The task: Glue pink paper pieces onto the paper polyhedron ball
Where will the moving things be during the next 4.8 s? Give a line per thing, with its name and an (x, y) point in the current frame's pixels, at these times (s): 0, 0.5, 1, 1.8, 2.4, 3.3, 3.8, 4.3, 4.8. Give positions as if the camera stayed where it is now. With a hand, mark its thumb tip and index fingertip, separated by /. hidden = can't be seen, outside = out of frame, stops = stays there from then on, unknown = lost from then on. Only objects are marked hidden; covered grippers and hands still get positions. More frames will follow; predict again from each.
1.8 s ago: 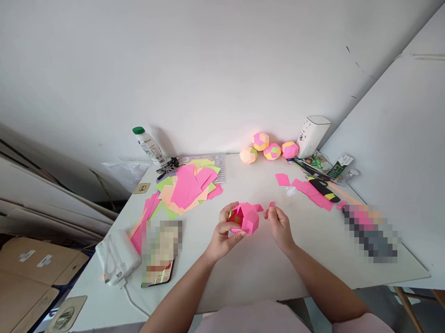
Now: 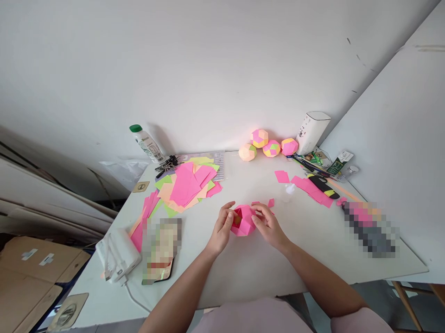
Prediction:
left hand: (232, 213)/(239, 216) (251, 238)/(238, 203) (249, 232)/(238, 201) (249, 230)/(238, 201) (249, 231)/(240, 203) (249, 229)/(241, 204) (248, 228)/(240, 204) (248, 227)/(240, 203) (251, 232)/(239, 202)
right hand: (253, 215)/(250, 209) (260, 204)/(255, 205) (263, 203)/(252, 204) (253, 218)/(253, 219) (252, 220)/(250, 221) (252, 219)/(251, 220) (249, 223)/(246, 228) (250, 221)/(248, 220) (251, 223)/(249, 221)

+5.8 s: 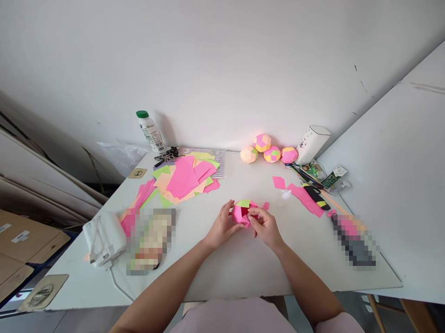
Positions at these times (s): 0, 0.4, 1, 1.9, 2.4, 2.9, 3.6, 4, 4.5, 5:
small white glue bottle: (286, 194) (286, 194) (286, 194) (286, 194) (284, 199) (284, 198) (270, 220) stops
small folded pink paper piece: hidden (264, 215) (264, 214) (249, 237) (253, 241) (247, 235) (247, 237) (248, 239) (247, 240) (247, 242)
left hand: (242, 224)/(234, 200) (237, 219)/(235, 200) (237, 219)/(236, 201) (251, 238)/(250, 242) (255, 241)/(252, 245) (248, 234)/(246, 238) stops
right hand: (249, 216)/(247, 213) (274, 202)/(271, 200) (268, 219)/(265, 220) (259, 228)/(261, 229) (277, 203)/(280, 194) (281, 208)/(286, 195) (273, 225)/(268, 214) (271, 229)/(267, 217) stops

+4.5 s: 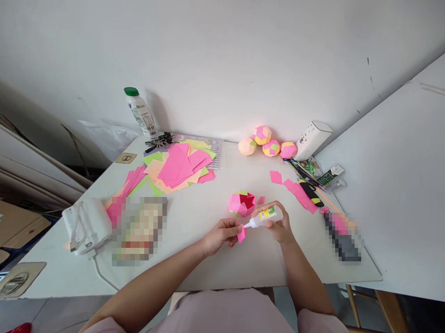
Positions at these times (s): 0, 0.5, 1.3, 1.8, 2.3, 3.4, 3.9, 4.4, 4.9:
right hand: (267, 224)/(264, 211) (268, 225)/(264, 212) (268, 225)/(264, 213) (267, 230)/(263, 215) (268, 225)/(265, 212) (263, 203)/(260, 207) (260, 203)/(263, 208) (260, 202)/(263, 207) (270, 205)/(268, 206)

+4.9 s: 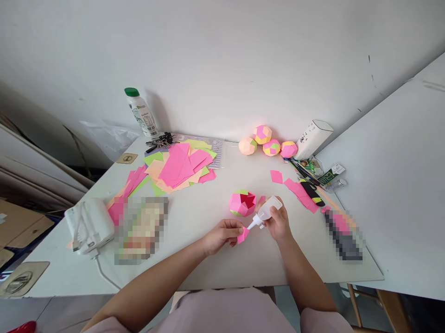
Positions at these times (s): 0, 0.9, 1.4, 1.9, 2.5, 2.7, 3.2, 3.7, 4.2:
left hand: (246, 231)/(242, 235) (246, 231)/(243, 235) (244, 225)/(241, 233) (238, 224)/(244, 227) (240, 226)/(246, 228) (239, 225)/(246, 228) (239, 225)/(246, 228) (239, 226)/(246, 227) (239, 231)/(245, 232)
right hand: (270, 205)/(268, 205) (269, 223)/(266, 210) (275, 205)/(274, 198) (265, 205)/(270, 198) (265, 206)/(271, 198) (265, 206)/(271, 197) (265, 206)/(271, 198) (262, 208)/(266, 200) (261, 209)/(266, 200)

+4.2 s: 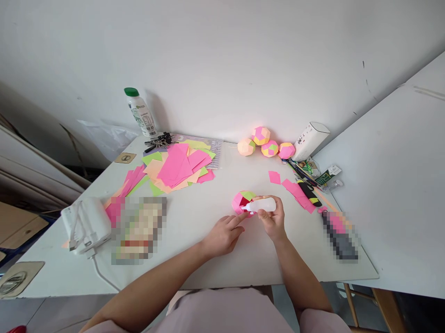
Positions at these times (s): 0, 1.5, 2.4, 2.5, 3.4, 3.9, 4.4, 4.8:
right hand: (259, 209)/(264, 199) (259, 212)/(264, 201) (255, 217)/(260, 204) (255, 217)/(260, 204) (256, 215)/(261, 203) (258, 212)/(262, 201) (260, 208)/(264, 199) (261, 205)/(264, 198)

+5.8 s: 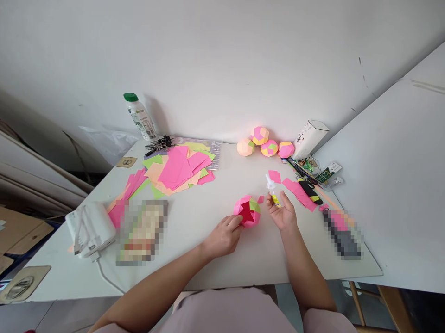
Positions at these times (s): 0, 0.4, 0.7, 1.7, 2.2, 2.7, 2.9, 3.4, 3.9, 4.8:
open pink and green paper polyhedron ball: (247, 212) (247, 211) (248, 212) (248, 210) (248, 214) (247, 225) (250, 225) (254, 224) stops
small folded pink paper piece: hidden hidden (239, 230) (241, 218) (252, 208) (252, 210) (252, 213) (259, 214) stops
left hand: (237, 229)/(242, 234) (239, 231)/(244, 233) (239, 225)/(239, 234) (239, 218)/(242, 221) (239, 230)/(237, 202) unknown
right hand: (281, 190)/(274, 192) (268, 195)/(273, 190) (264, 201)/(270, 195) (246, 217)/(243, 220) (256, 206)/(253, 209) (255, 207)/(252, 210) (254, 210)/(252, 210) (260, 210)/(259, 213) stops

